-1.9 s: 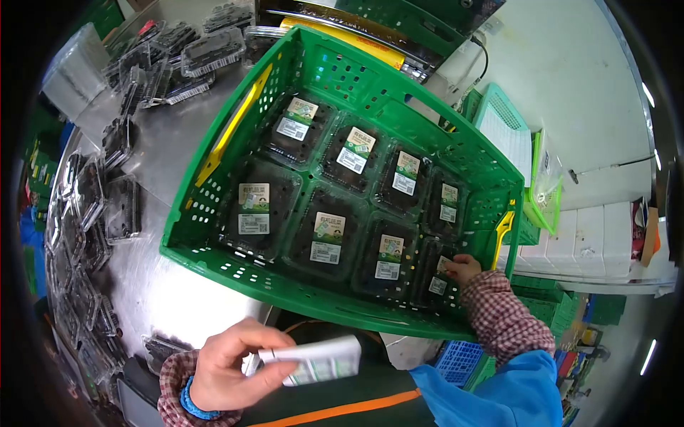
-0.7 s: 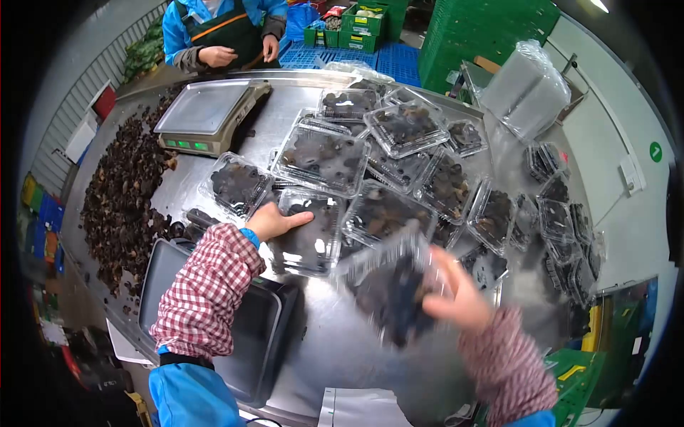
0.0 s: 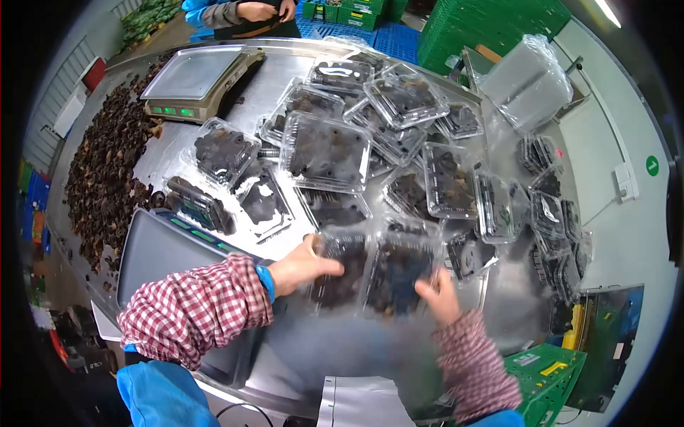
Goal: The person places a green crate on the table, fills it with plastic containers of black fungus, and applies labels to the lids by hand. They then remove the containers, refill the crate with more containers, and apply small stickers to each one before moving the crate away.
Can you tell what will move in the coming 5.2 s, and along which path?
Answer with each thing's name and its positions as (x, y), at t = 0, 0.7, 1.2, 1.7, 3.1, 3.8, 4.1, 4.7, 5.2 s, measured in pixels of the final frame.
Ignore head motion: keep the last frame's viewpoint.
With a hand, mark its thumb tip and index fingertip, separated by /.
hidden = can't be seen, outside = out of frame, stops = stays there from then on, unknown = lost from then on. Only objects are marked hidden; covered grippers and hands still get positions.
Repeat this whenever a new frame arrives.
clear container of black fungus: (340, 269) (527, 378) (540, 397) hidden hidden hidden (541, 383) stops
clear container of black fungus: (402, 272) (579, 413) outside hidden hidden hidden outside stops
clear container of black fungus: hidden hidden hidden hidden (382, 306) outside (528, 422) hidden hidden
clear container of black fungus: hidden hidden hidden hidden (476, 312) outside outside hidden hidden
clear container of black fungus: hidden hidden hidden hidden (319, 192) (319, 192) (319, 192) (319, 192) (321, 218)
left hand: (342, 271)/(339, 249) (540, 370)/(538, 344) (557, 397)/(551, 386) (553, 417)/(561, 407) (373, 283)/(384, 282) (579, 422)/(569, 418) (542, 416)/(545, 394) (523, 403)/(544, 393) (326, 234)/(292, 190)
right hand: (418, 285)/(424, 270) (560, 402)/(558, 377) outside outside (493, 321)/(487, 319) outside outside outside (421, 217)/(427, 231)

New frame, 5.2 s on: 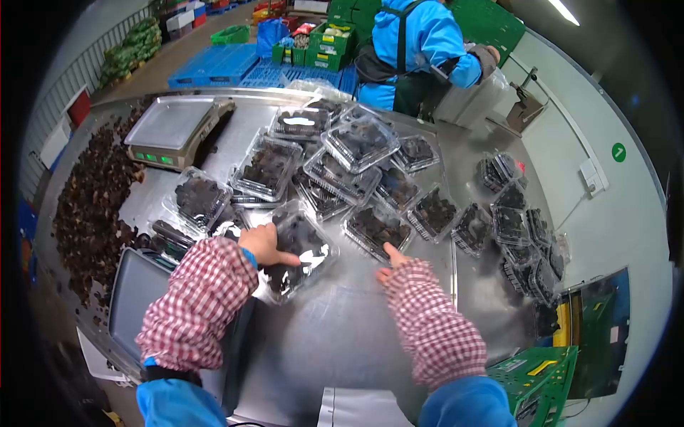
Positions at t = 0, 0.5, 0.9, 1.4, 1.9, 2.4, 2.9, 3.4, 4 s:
clear container of black fungus: (378, 230) (579, 413) outside outside stops
clear container of black fungus: (293, 252) (356, 334) outside outside hidden hidden hidden hidden hidden
left hand: (298, 265)/(267, 229) (346, 315)/(339, 291) outside/(558, 422) outside outside outside outside outside unknown

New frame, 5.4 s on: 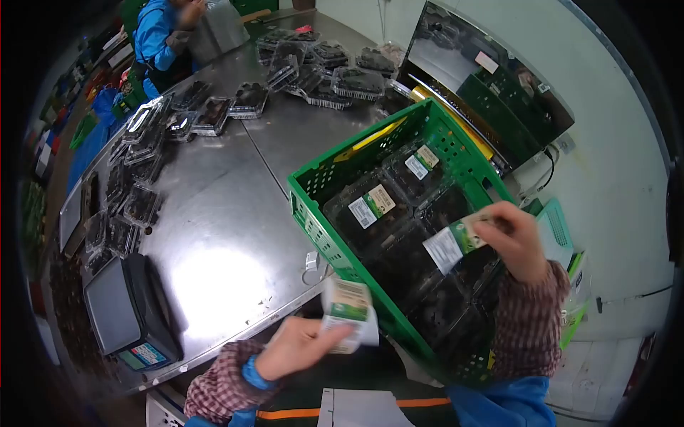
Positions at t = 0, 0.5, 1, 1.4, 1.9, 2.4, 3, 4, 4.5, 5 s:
small sticker sheet: hidden hidden hidden hidden hidden hidden hidden hidden (198, 410) (252, 363)
strip of product labels: (348, 312) (401, 332) (373, 315) (419, 338) (437, 329) (431, 316) (453, 342) (311, 345) (243, 359) (236, 357)
green and white product label: (456, 241) (407, 259) stops
green and white product label: hidden hidden hidden (487, 300) (440, 311) stops
left hand: (345, 330)/(348, 328) (394, 341)/(398, 325) (371, 330)/(374, 257) (402, 357)/(392, 353) (427, 338)/(438, 317) (416, 341)/(433, 282) (445, 356)/(446, 291) (294, 357)/(300, 339) (229, 349)/(236, 360) (230, 349)/(237, 355)
right hand: (473, 234)/(471, 224) (413, 354)/(412, 303) (452, 215)/(468, 193) (520, 279)/(522, 273) (460, 345)/(473, 297) (481, 256)/(491, 235) (511, 291)/(515, 279) (459, 346)/(490, 307) outside (251, 354)/(250, 344)

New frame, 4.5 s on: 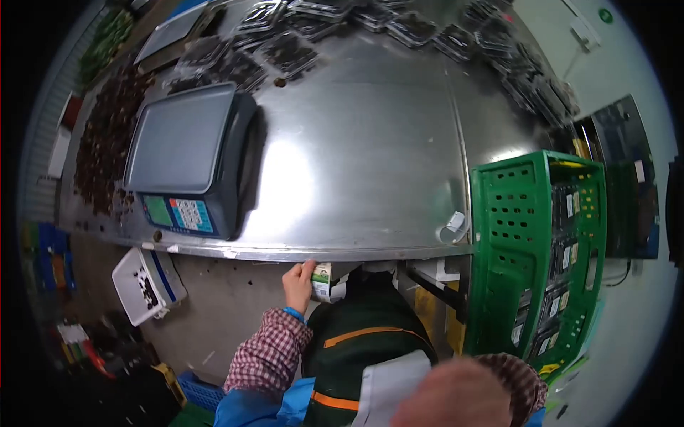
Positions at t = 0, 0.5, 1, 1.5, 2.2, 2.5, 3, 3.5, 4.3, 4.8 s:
small sticker sheet: (393, 386) (424, 311) (452, 294) (562, 303) (586, 312) (580, 305) (579, 288) (583, 270) (587, 263) (521, 245)
left hand: (309, 262)/(308, 277) (317, 264)/(318, 274) (426, 296)/(415, 245) (566, 279)/(564, 272) (579, 297)/(576, 291) (584, 279)/(574, 281) (577, 288)/(583, 268) (581, 264)/(583, 245) (590, 250)/(579, 250) (519, 205)/(508, 225)
right hand: outside (438, 301)/(436, 288) (465, 292)/(453, 281) (568, 293)/(566, 289) (608, 304)/(611, 290) (589, 316)/(595, 306) (558, 333)/(569, 338) (567, 258)/(571, 260) (605, 257)/(607, 248) (579, 205)/(596, 205)

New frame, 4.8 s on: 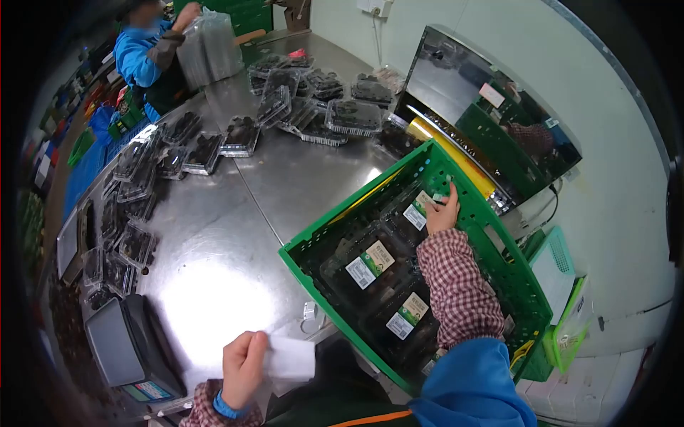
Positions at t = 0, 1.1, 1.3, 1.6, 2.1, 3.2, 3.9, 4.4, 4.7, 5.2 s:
large sticker sheet: (550, 278) (550, 278) (550, 278) (549, 282) (618, 367) (234, 403) (307, 406) (339, 370) (331, 361) (336, 371)
left hand: (256, 335)/(262, 351) (280, 407)/(278, 403) (315, 410)/(307, 413) outside (569, 383)/(603, 357) outside (230, 426)/(233, 413) (317, 390)/(316, 380) (305, 390)/(305, 381) (317, 405)/(316, 399)
right hand: (432, 202)/(455, 183) (553, 355)/(551, 357) (557, 334)/(554, 336) (561, 307)/(561, 310) unknown

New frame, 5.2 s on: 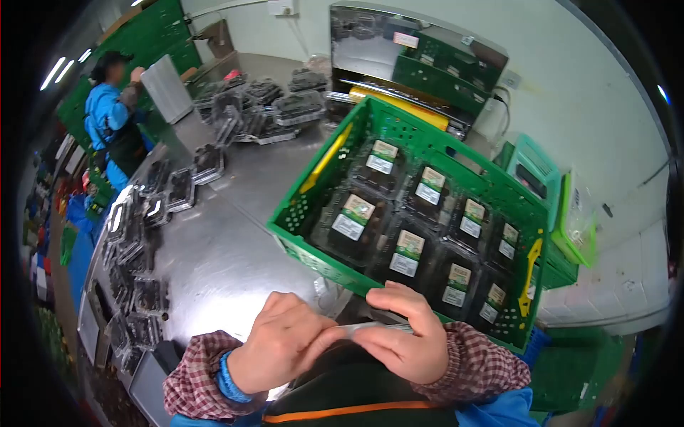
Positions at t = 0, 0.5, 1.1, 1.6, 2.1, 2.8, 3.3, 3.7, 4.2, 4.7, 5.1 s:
large sticker sheet: (363, 331) (390, 386) (235, 359) stops
clear container of black fungus: (149, 296) (149, 296) (149, 296) (157, 293) (169, 298) (212, 289) (223, 283) (241, 305) (242, 228) (490, 232) (475, 231)
clear container of black fungus: hidden hidden (97, 289) (127, 316) (167, 283) (218, 271) (214, 262) (223, 275) (230, 170) (497, 204) (522, 235)
clear container of black fungus: hidden hidden hidden (144, 353) (138, 353) (177, 300) (182, 272) (192, 295) (162, 213) (444, 193) (404, 166)
clear container of black fungus: (142, 328) (142, 328) (142, 328) (142, 328) (142, 328) (142, 328) (196, 297) (187, 290) (166, 271) (439, 223) (445, 197)
left hand: (335, 337)/(330, 328) outside (108, 313)/(101, 312) (125, 325)/(122, 331) (135, 360)/(127, 350) (164, 285)/(163, 287) (166, 266)/(175, 259) (178, 291)/(187, 291) (130, 215)/(146, 184) (440, 181)/(411, 160) (404, 147)/(387, 147)
right hand: (373, 334)/(373, 323) (499, 297)/(507, 290) (160, 271)/(166, 261) (166, 281)/(173, 278) (165, 272)/(165, 265) (221, 276)/(227, 266) (224, 270)/(224, 257) (234, 289)/(236, 278) (240, 208)/(236, 170) (506, 228)/(500, 218) (525, 248)/(540, 235)

